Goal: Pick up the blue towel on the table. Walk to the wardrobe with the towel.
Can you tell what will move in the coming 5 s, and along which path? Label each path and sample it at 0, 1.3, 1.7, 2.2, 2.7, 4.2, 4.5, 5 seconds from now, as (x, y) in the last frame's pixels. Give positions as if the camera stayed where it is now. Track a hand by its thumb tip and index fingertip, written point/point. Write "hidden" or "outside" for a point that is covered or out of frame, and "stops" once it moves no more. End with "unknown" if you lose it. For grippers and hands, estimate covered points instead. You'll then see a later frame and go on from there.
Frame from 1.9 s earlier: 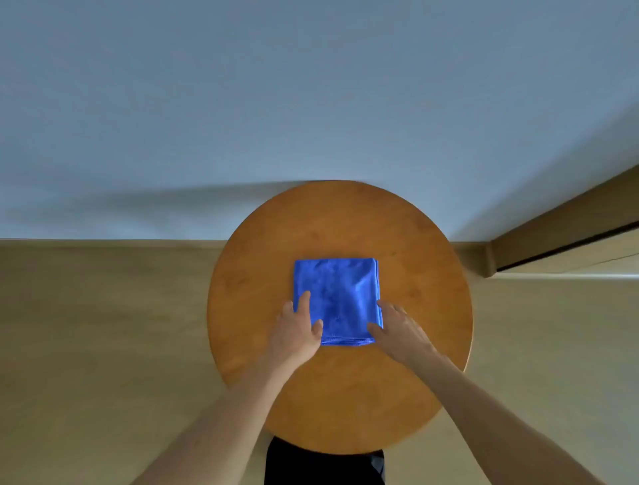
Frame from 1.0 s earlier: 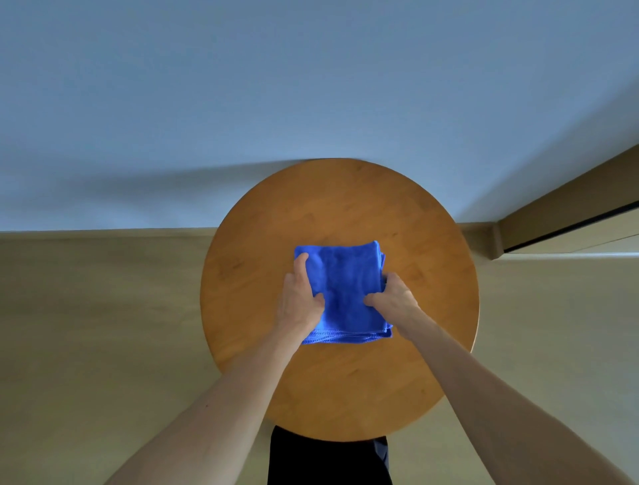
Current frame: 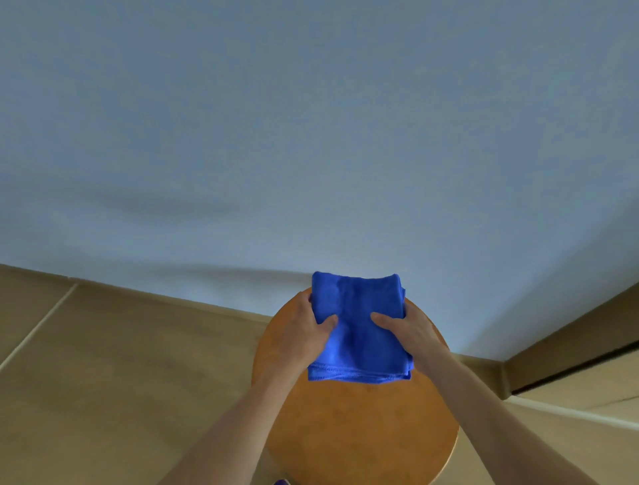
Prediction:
blue towel: (358, 328) outside outside outside outside outside outside outside
left hand: (335, 316)/(326, 304) outside outside outside outside outside outside outside
right hand: (372, 315)/(379, 305) outside outside outside outside outside outside outside

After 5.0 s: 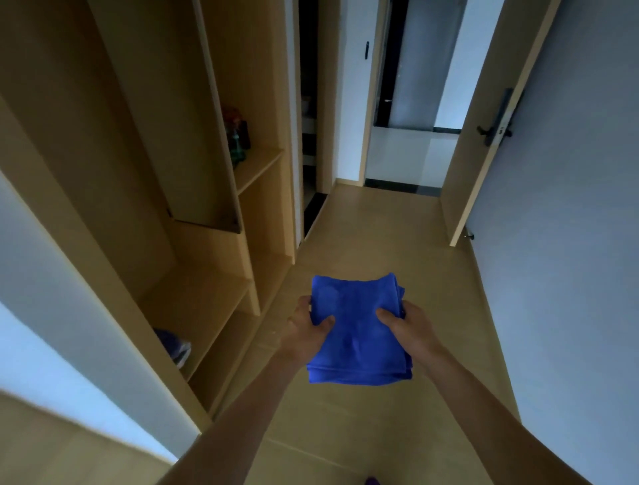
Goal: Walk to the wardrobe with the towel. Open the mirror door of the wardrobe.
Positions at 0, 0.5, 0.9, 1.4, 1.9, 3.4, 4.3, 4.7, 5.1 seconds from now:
blue towel: (357, 330) (357, 257) (334, 227) (296, 199) (274, 186) (228, 134) (232, 125) (245, 127) (262, 130)
tall framed mirror door: (177, 115) (177, 115) (177, 115) (177, 115) (177, 115) (174, 78) (169, 80) (184, 82) (200, 84)
left hand: (332, 313)/(313, 300) (337, 250)/(322, 247) (316, 222)/(302, 219) (280, 197)/(266, 195) (259, 184)/(244, 187) (217, 107)/(211, 107) (217, 99)/(216, 102) (231, 103)/(230, 105) (247, 105)/(246, 107)
right hand: (377, 309)/(377, 309) (369, 238)/(367, 242) (343, 211)/(342, 214) (304, 186)/(307, 191) (275, 169)/(274, 173) (219, 109)/(211, 103) (216, 95)/(208, 99) (231, 97)/(224, 100) (246, 99)/(240, 103)

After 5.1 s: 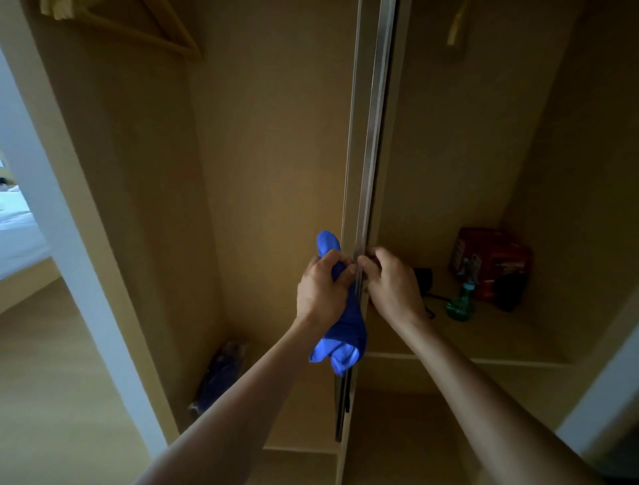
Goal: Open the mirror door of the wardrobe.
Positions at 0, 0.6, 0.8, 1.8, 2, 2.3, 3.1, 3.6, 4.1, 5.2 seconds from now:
blue towel: (344, 315) (341, 336) (340, 343) (360, 370) (381, 370) (411, 366) (439, 353) (405, 352) (340, 343) (257, 311)
tall framed mirror door: (359, 205) (361, 210) (361, 211) (366, 224) (371, 225) (377, 222) (378, 207) (376, 205) (370, 202) (371, 195)
left hand: (352, 264)/(351, 266) (352, 279)/(353, 283) (353, 285)/(353, 289) (369, 303)/(370, 309) (389, 304)/(389, 307) (420, 303)/(422, 305) (450, 295)/(455, 288) (395, 302)/(405, 299) (332, 288)/(339, 283) (267, 242)/(262, 248)
right hand: (361, 255)/(361, 255) (363, 270)/(366, 264) (364, 274)/(365, 270) (377, 297)/(376, 288) (394, 295)/(390, 291) (425, 290)/(419, 288) (462, 271)/(461, 281) (468, 257)/(463, 273) (466, 249)/(463, 267) (460, 243)/(452, 248)

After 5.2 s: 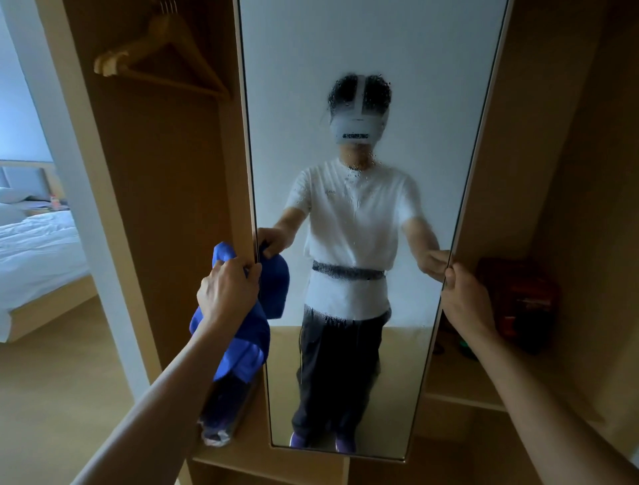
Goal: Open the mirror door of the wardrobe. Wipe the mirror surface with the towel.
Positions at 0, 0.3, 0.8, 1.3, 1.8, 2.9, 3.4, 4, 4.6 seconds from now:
blue towel: (240, 325) (255, 315) (260, 307) (267, 296) (267, 292) (310, 280) (337, 265) (358, 287) (370, 303)
tall framed mirror door: (356, 220) (355, 217) (356, 213) (359, 207) (359, 208) (355, 220) stops
left hand: (254, 261)/(252, 266) (257, 256)/(254, 260) (261, 250)/(260, 254) (268, 244)/(269, 250) (269, 242)/(271, 251) (308, 228)/(325, 218) (314, 217)/(329, 207) (334, 242)/(334, 217) (347, 260)/(350, 234)
right hand: (449, 271)/(442, 277) (449, 270)/(443, 276) (447, 264)/(441, 270) (442, 259)/(438, 263) (441, 259)/(437, 263) (338, 258)/(332, 263) (362, 249)/(341, 265) (392, 241)/(380, 242) (398, 260)/(384, 250)

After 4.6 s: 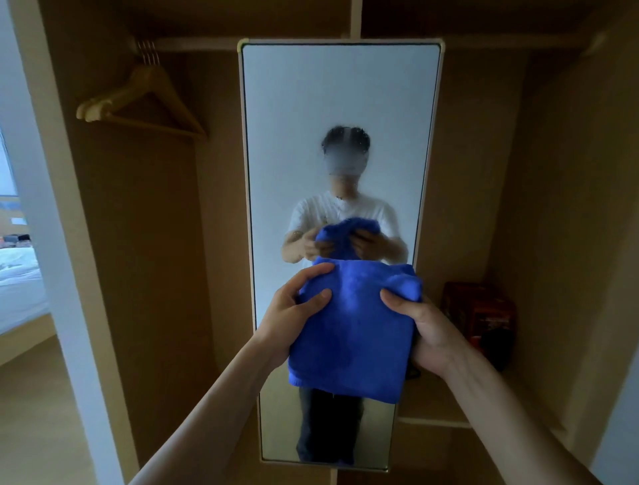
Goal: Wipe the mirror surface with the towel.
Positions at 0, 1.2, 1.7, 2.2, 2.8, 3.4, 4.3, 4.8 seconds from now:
blue towel: (353, 330) (365, 312) (322, 251) (304, 177) (289, 88) (257, 58) (269, 60) (285, 97)
left hand: (330, 291)/(331, 267) (362, 274)/(355, 264) (305, 211)/(305, 209) (274, 169)/(268, 148) (279, 142)/(254, 111) (282, 161)/(248, 119) (275, 180)/(248, 137) (282, 181)/(249, 138)
right hand: (376, 289)/(362, 280) (367, 262)/(357, 259) (311, 218)/(312, 211) (294, 166)/(301, 154) (284, 86)/(286, 45) (260, 57)/(244, 18) (279, 51)/(254, 13) (291, 91)/(269, 64)

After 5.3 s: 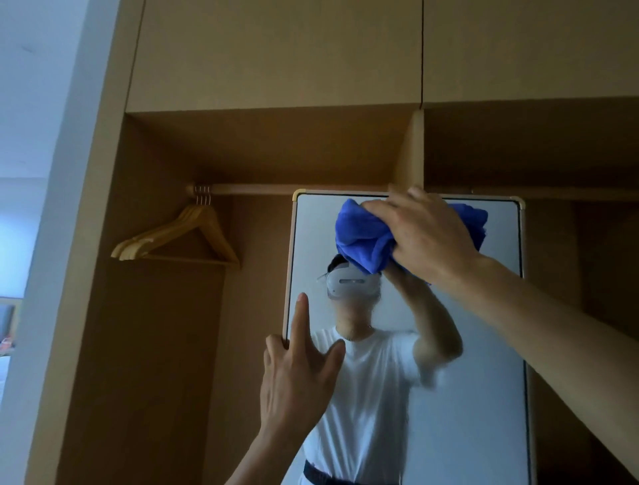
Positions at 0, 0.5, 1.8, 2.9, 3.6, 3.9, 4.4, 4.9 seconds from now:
blue towel: (377, 234) (404, 223) (465, 256) (519, 246) (494, 239) (451, 236) (351, 231) (304, 243)
left hand: (347, 344)/(300, 293) (345, 345)/(300, 296) (342, 347)/(298, 298) (344, 348)/(294, 297) (346, 345)/(281, 281) (347, 344)/(282, 281) (342, 347)/(280, 283) (335, 350)/(276, 289)
right hand: (391, 229)/(367, 202) (416, 210)/(389, 183) (479, 255)/(457, 223) (518, 235)/(539, 225) (492, 228)/(510, 225) (453, 225)/(471, 216) (348, 219)/(363, 202) (298, 233)/(310, 214)

